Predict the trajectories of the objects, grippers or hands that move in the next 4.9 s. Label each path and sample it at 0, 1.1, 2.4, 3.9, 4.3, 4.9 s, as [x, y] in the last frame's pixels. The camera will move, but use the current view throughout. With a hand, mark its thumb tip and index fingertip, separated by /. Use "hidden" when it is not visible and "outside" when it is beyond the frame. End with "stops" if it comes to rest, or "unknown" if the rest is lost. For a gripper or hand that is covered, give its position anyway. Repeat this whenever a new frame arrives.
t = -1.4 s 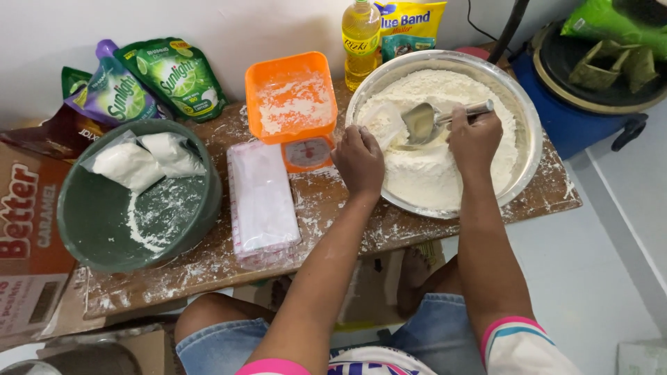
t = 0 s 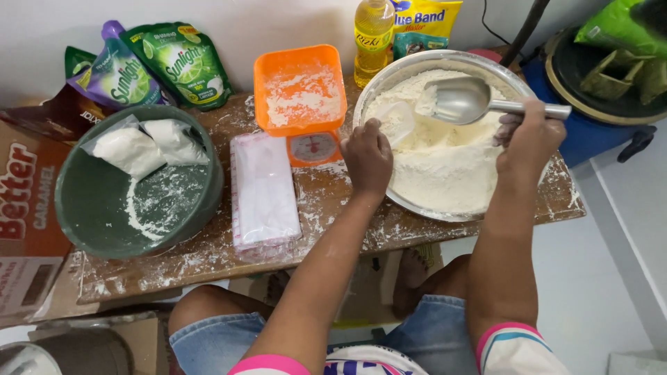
metal flour scoop: [474, 102] [416, 115] [425, 130] [444, 130] stops
clear plastic bag of flour: [393, 121] [387, 121] [393, 123] [386, 127] [385, 123] [405, 77]
left hand: [378, 136]/[380, 124] [376, 132]/[376, 118] [374, 132]/[376, 120] [374, 131]/[371, 120] [379, 138]/[376, 145] [374, 70]/[376, 78]
right hand: [526, 102]/[512, 115] [438, 106]/[446, 106] [432, 124]/[435, 123] [401, 109]/[402, 101] [399, 103]/[397, 95] [431, 48]/[434, 58]

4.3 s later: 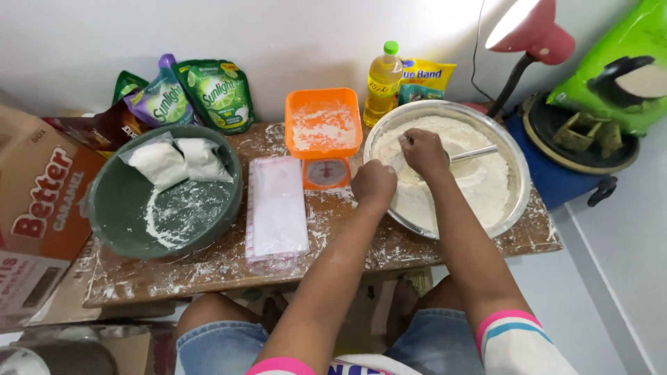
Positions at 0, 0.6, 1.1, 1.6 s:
clear plastic bag of flour: [392, 156] [413, 119] [414, 94] [332, 90]
left hand: [386, 168]/[383, 175] [390, 111]/[390, 118] [386, 77]/[387, 87] [301, 80]/[305, 86]
right hand: [404, 140]/[403, 134] [434, 99]/[435, 107] [441, 79]/[442, 87] [363, 78]/[367, 84]

